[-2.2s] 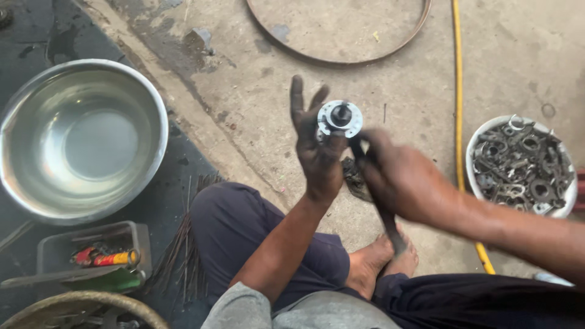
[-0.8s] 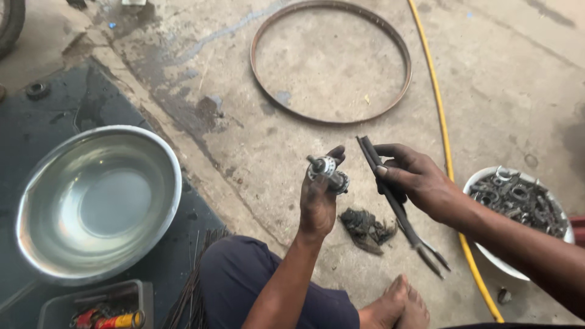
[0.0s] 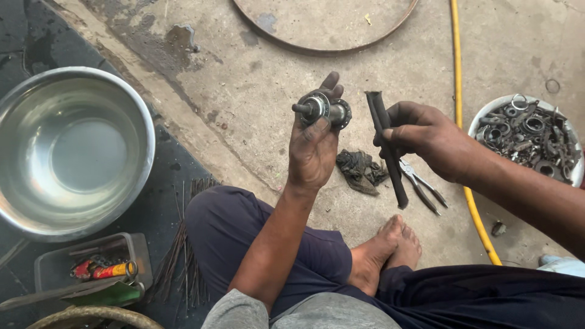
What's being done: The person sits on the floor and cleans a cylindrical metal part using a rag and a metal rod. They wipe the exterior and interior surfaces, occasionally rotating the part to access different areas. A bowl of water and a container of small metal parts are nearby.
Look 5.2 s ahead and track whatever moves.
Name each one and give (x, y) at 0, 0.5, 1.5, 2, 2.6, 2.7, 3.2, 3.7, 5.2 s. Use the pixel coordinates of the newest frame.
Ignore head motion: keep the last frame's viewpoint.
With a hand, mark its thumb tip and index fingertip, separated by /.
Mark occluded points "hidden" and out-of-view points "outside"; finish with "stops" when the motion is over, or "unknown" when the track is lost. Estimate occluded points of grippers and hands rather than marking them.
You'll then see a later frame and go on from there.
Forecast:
chrome bicycle wheel hub: (325, 111) (346, 129) (346, 127) (340, 120) (339, 122) (337, 123) (338, 123) (344, 122) (342, 137)
dark metal rod: (388, 149) (389, 138) (393, 171) (415, 130) (433, 141) (430, 150) (412, 151) (429, 160) (403, 166)
left hand: (327, 121)/(324, 93) (345, 143)/(351, 115) (352, 138)/(355, 108) (310, 114)/(333, 92) (300, 109)/(327, 94) (300, 109)/(327, 96) (303, 109)/(323, 93) (309, 109)/(327, 95) (307, 112)/(318, 121)
right hand: (386, 132)/(382, 134) (390, 111)/(380, 114) (377, 134)/(378, 145) (422, 86)/(411, 101) (402, 116)/(397, 96) (389, 136)/(383, 112) (388, 141)/(371, 119) (388, 130)/(379, 117) (381, 157)/(372, 139)

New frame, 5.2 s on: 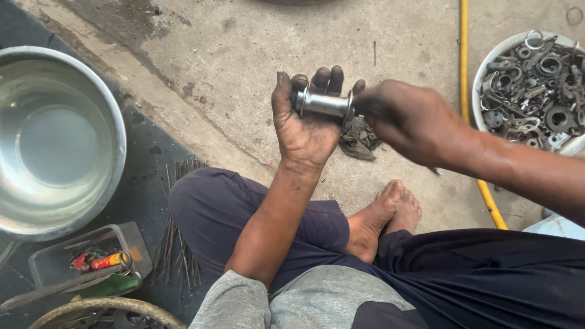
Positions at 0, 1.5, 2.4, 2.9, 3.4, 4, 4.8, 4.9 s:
chrome bicycle wheel hub: (324, 104) (331, 109) (333, 113) (335, 118) (336, 122) (336, 122) (339, 118) (340, 117)
dark metal rod: (395, 131) (423, 149) (419, 154) (417, 157) (420, 158) (414, 154) (417, 151) (417, 150)
left hand: (281, 77)/(295, 88) (295, 77)/(312, 77) (288, 79)/(308, 90) (285, 76)/(314, 81) (290, 83)/(315, 90) stops
right hand: (370, 123)/(360, 103) (374, 120)/(369, 104) (372, 132)/(361, 117) (371, 134)/(369, 114) (370, 132)/(369, 117) (371, 140)/(366, 117) (378, 139)/(369, 123) (379, 137)/(375, 116)

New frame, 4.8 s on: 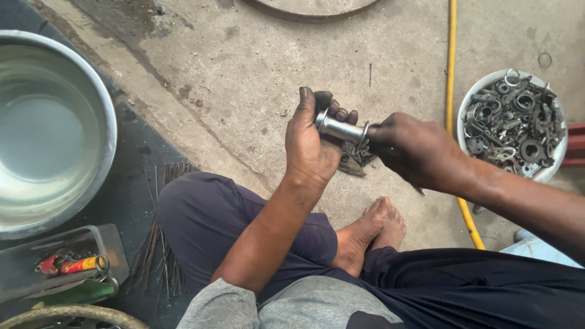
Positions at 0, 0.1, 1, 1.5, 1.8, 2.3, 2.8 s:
chrome bicycle wheel hub: (343, 130) (344, 129) (339, 121) (340, 120) (339, 118) (343, 115) (346, 112)
dark metal rod: (416, 165) (417, 165) (420, 167) (422, 168) (410, 163) (406, 154) (416, 146)
left hand: (299, 90)/(324, 99) (298, 90)/(323, 100) (303, 83)/(326, 79) (306, 76)/(325, 78) (303, 74)/(324, 79) (303, 70)/(326, 78) (301, 63)/(325, 79)
right hand: (378, 152)/(371, 136) (380, 150)/(378, 130) (381, 144)/(374, 130) (372, 139)/(373, 120) (373, 143)/(362, 131) (378, 138)/(371, 126) (373, 122)/(375, 109)

